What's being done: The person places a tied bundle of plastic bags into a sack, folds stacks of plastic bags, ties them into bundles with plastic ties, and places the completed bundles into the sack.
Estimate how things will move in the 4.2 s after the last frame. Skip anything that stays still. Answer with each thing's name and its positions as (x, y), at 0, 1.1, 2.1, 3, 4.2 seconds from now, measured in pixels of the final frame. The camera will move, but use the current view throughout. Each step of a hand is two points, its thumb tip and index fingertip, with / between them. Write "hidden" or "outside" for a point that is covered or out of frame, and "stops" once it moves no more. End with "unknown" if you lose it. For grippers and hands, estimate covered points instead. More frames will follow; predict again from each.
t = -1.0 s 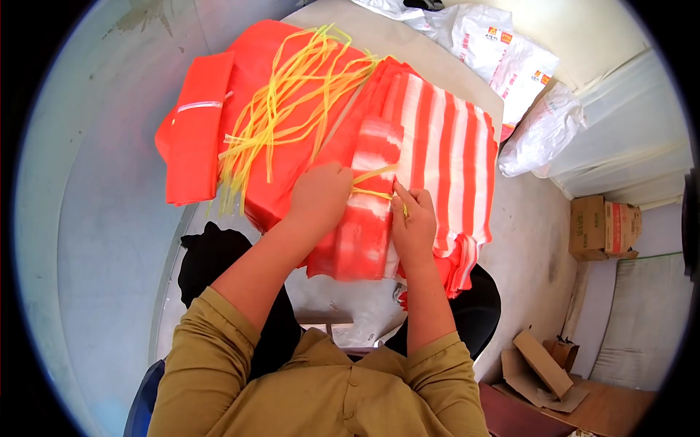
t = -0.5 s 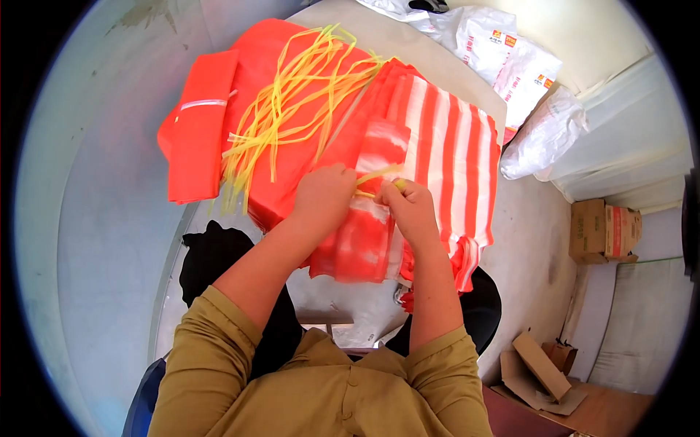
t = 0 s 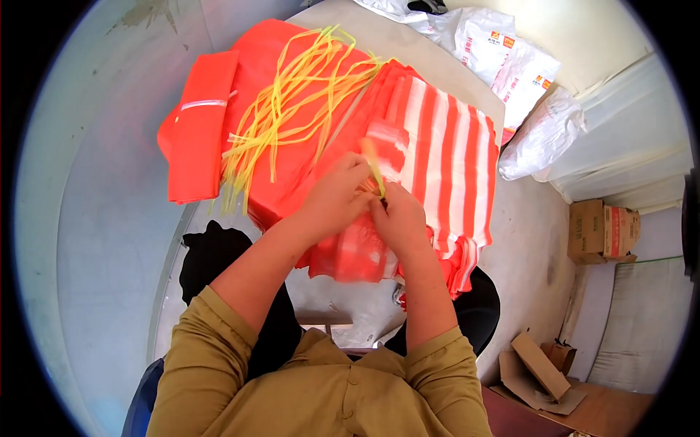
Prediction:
folded bundle of red-and-white striped plastic bags: (369, 205) (367, 209) (371, 209) (390, 214) (383, 233)
yellow plastic tie: (378, 186) (374, 194) (376, 205) (389, 216) (384, 234)
left hand: (372, 197)/(376, 183) (368, 202)/(363, 200) (367, 197)/(357, 190) (382, 212)/(384, 208) (377, 234)/(363, 238)
right hand: (373, 197)/(379, 195) (379, 199)/(378, 190) (389, 219)/(404, 191) (410, 203)/(448, 186) (427, 168)/(428, 164)

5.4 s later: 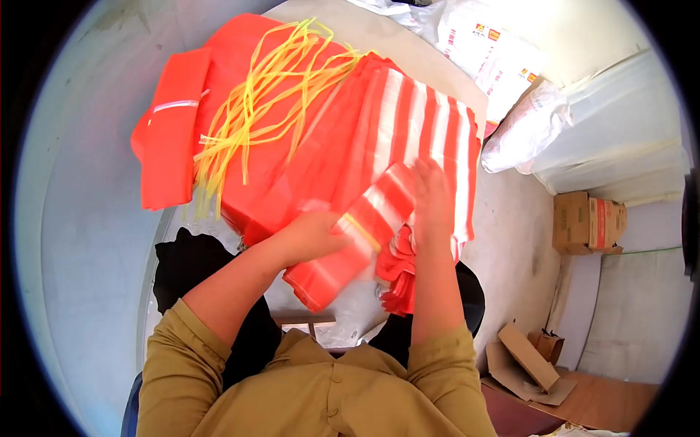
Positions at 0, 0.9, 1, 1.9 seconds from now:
folded bundle of red-and-white striped plastic bags: (359, 233) (494, 298) (511, 323) (423, 353)
yellow plastic tie: (361, 232) (498, 292) (514, 319) (424, 352)
left hand: (349, 244)/(342, 236) (368, 199)/(371, 164) (372, 195)/(381, 159) (367, 203)/(375, 173)
right hand: (425, 166)/(421, 156) (493, 315)/(509, 290) (508, 338)/(524, 317) (415, 363)/(429, 354)

